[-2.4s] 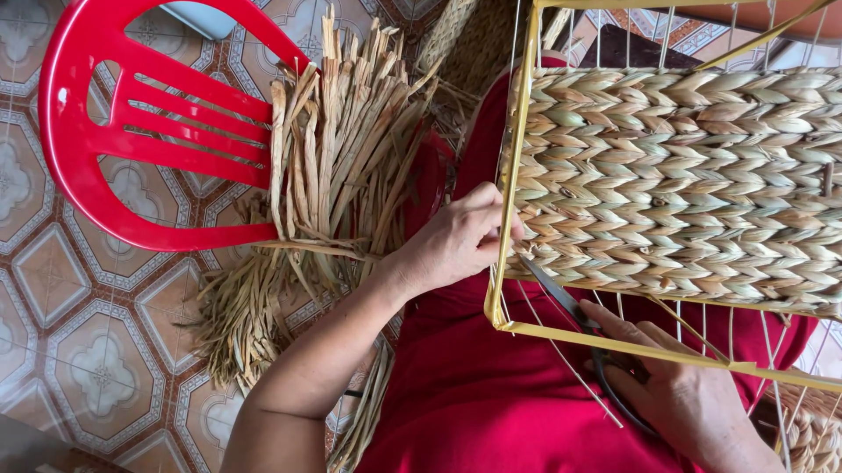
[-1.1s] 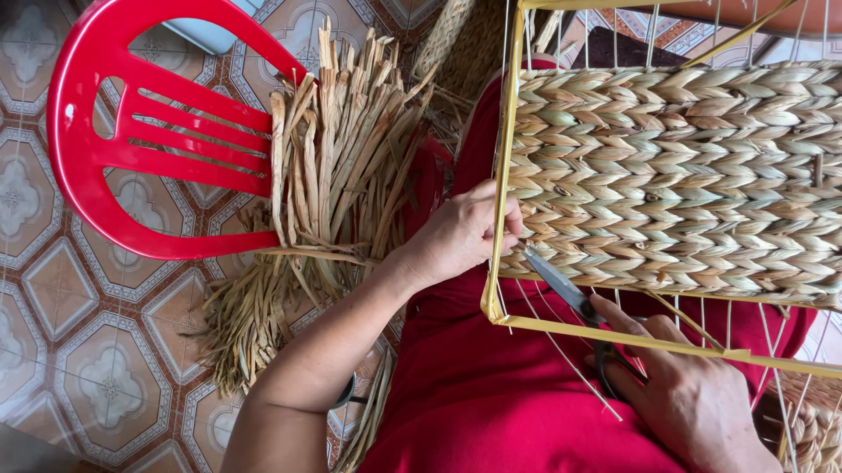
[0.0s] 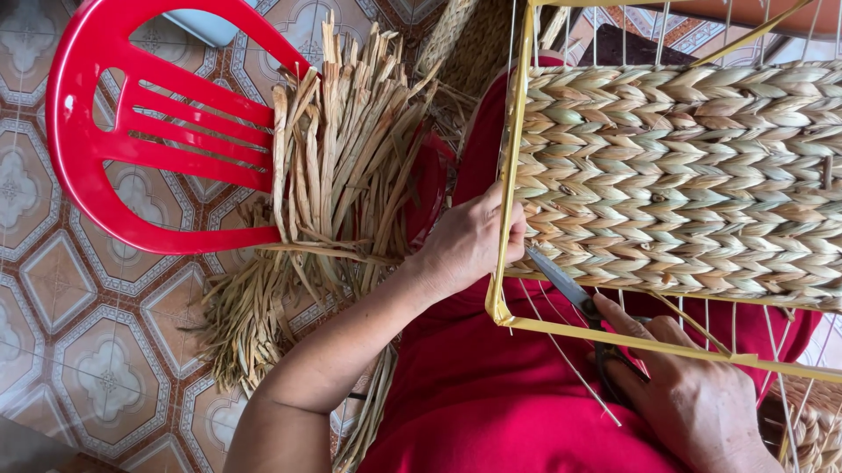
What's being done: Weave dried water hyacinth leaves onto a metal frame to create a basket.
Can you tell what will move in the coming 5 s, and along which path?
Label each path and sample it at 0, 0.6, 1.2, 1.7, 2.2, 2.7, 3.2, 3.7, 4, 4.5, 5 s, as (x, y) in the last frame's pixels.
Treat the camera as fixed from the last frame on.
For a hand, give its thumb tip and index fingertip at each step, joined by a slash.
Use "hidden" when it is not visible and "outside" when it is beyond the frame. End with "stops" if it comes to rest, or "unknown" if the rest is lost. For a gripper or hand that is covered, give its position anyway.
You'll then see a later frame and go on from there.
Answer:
black-handled scissors: (591, 313) (588, 307) (579, 293) (624, 323) (608, 309) (655, 336) (641, 323) (634, 312) (673, 352) (668, 345) (660, 342)
left hand: (518, 232)/(509, 231) (516, 234)/(508, 231) (518, 232)/(510, 229) (533, 247)/(530, 233) (551, 245)/(539, 238) (554, 238)/(564, 235) (581, 236)/(583, 238) (577, 235)/(578, 241) (602, 241)/(599, 244) (625, 245)/(616, 240) (620, 252)/(612, 239)
right hand: (598, 356)/(598, 291) (599, 358)/(598, 291) (595, 334)/(587, 275) (632, 374)/(638, 315) (610, 347)/(615, 286) (653, 397)/(667, 330) (641, 371)/(659, 313) (632, 368)/(647, 302) (672, 409)/(687, 342) (661, 402)/(681, 337) (653, 401)/(676, 340)

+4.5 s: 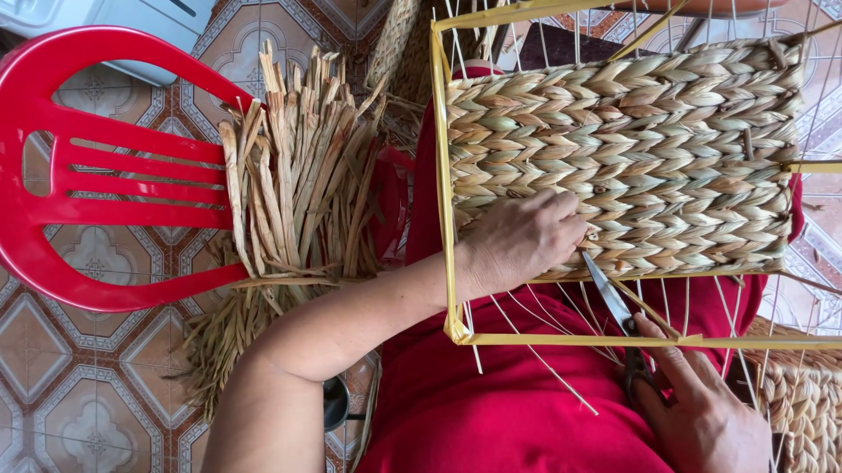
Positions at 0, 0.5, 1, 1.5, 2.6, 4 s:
black-handled scissors: (630, 328) (623, 327) (615, 324) (621, 325) (633, 338) (655, 288)
left hand: (575, 238)/(566, 234) (572, 245)/(562, 234) (571, 233)/(561, 231) (571, 241)/(565, 231) (575, 241)/(575, 234) (595, 242)/(585, 232)
right hand: (630, 385)/(640, 320) (624, 385)/(637, 323) (611, 369)/(632, 318) (619, 375)/(638, 320) (640, 386)/(652, 328) (696, 332)/(670, 274)

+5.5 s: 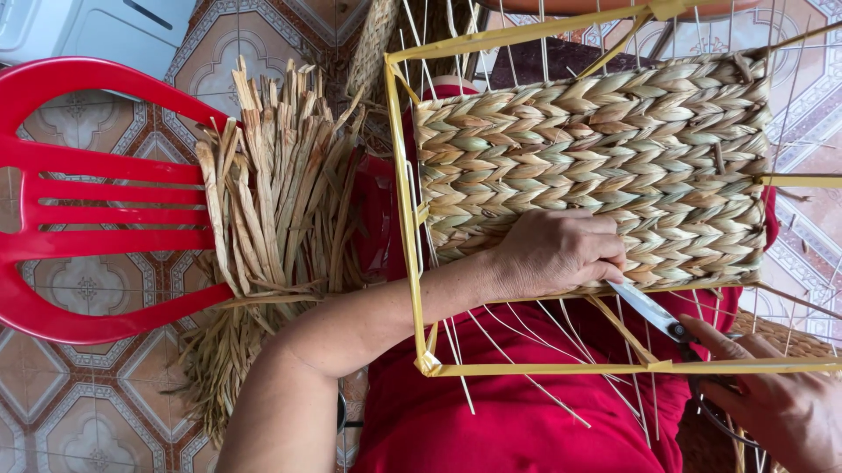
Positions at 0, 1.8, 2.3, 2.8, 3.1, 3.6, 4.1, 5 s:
yellow metal basket frame with woven base: (595, 179) (605, 69) (567, 9) (574, 155) (559, 154) (554, 156) (565, 161) (566, 147)
black-handled scissors: (679, 334) hidden hidden hidden (713, 194) (671, 174) (655, 180) outside
left hand: (622, 283)/(608, 266) (255, 408)/(121, 338) (238, 278)/(117, 158) (376, 191)/(364, 92) (374, 185)/(365, 87) (372, 193)/(360, 91) (371, 196)/(359, 89) (403, 134)/(386, 49)

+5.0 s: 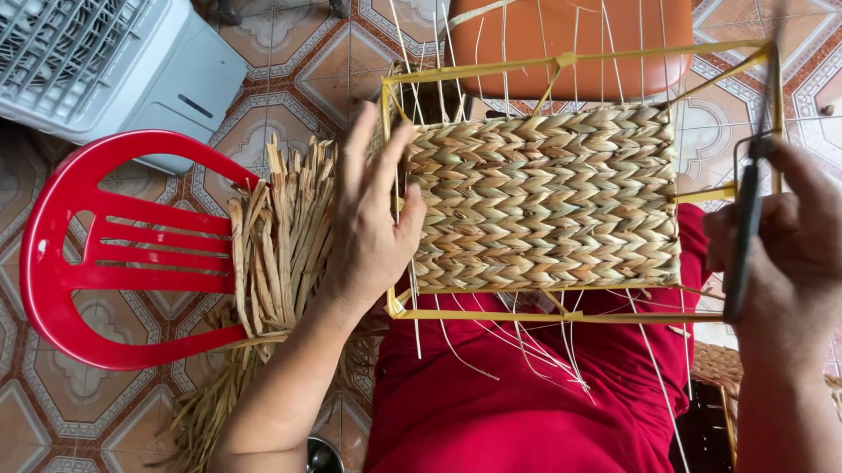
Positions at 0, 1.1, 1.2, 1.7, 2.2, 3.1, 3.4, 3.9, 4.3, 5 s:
yellow metal basket frame with woven base: (543, 200) (552, 190) (560, 189) (521, 207) (510, 198) (625, 92) (650, 57) (672, 203) (617, 246) (582, 194)
black-handled scissors: (755, 164) (817, 341) (832, 334) (706, 170) (617, 46) hidden hidden (623, 27) stops
left hand: (423, 187)/(416, 129) (521, 243)/(529, 231) (525, 226)/(532, 212) (476, 285)/(475, 277) (470, 332)/(469, 316) (483, 245)/(500, 153) (606, 116)/outside (594, 159)/(683, 131) (524, 180)/(595, 167) (517, 110)/(564, 89)
right hand: (714, 220)/(751, 162) (829, 366)/(837, 359) (790, 344)/(809, 335) (702, 191)/(718, 164) (611, 72)/(629, 32) outside (762, 216)/(765, 174) outside/(809, 190) (729, 308)/(689, 285) (531, 254)/(531, 215)

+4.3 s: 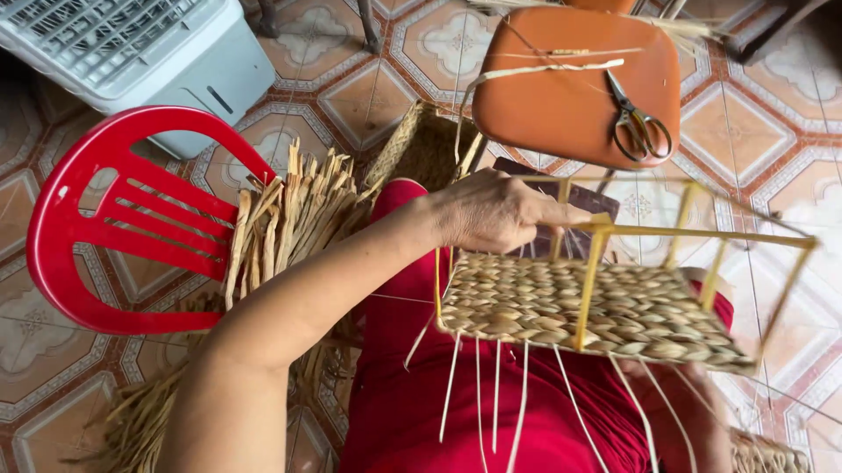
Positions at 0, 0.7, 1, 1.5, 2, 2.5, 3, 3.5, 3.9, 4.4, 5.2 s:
yellow metal basket frame with woven base: (599, 296) (574, 243) (570, 228) (570, 225) (572, 228) (577, 229) (575, 229) (574, 237) stops
left hand: (528, 220)/(592, 219) (526, 160)/(570, 151) (443, 113)/(454, 107) (471, 228)/(463, 209) (472, 205)/(456, 168) (466, 201)/(463, 203) (484, 252)/(472, 236) (481, 261)/(474, 257) (486, 263)/(483, 256) (481, 240)/(474, 241) (506, 255)/(492, 245)
right hand: (688, 370)/(655, 345) (523, 287)/(529, 252) (504, 244)/(518, 214) (480, 213)/(479, 218) (486, 201)/(487, 200) (486, 199)/(486, 203) (492, 217)/(494, 222) (501, 247)/(502, 250) (503, 256)/(505, 257) (486, 209)/(485, 215) (505, 208)/(504, 213)

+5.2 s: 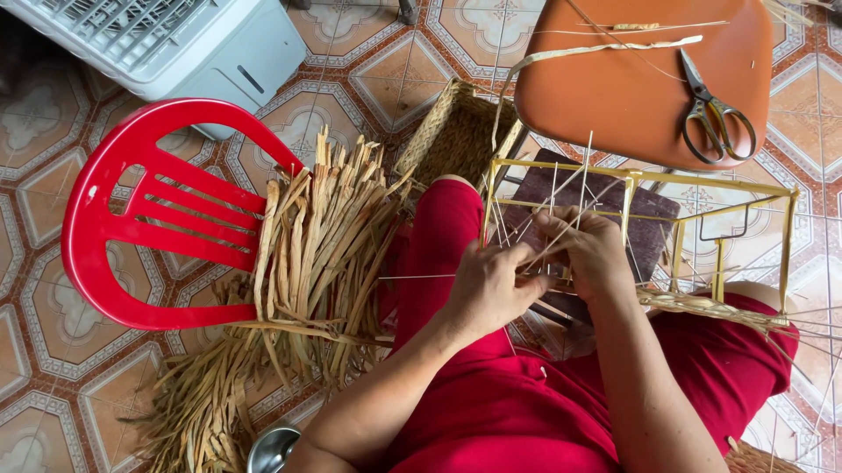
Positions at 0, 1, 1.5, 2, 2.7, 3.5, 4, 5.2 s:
yellow metal basket frame with woven base: (634, 256) (639, 275) (634, 268) (627, 260) (634, 260) (643, 265) (638, 269) (637, 271)
left hand: (547, 272)/(532, 261) (559, 299)/(554, 289) (535, 285)/(532, 285) (538, 274)/(529, 262) (541, 268)/(542, 251) (519, 247)/(509, 232) (509, 234)/(499, 235) (499, 274)/(496, 276)
right hand: (548, 216)/(547, 221) (589, 274)/(581, 276) (543, 211)/(544, 226) (553, 213)/(555, 198) (621, 269)/(623, 254) (601, 259)/(609, 235) (601, 269)/(606, 243) (598, 280)/(600, 262)

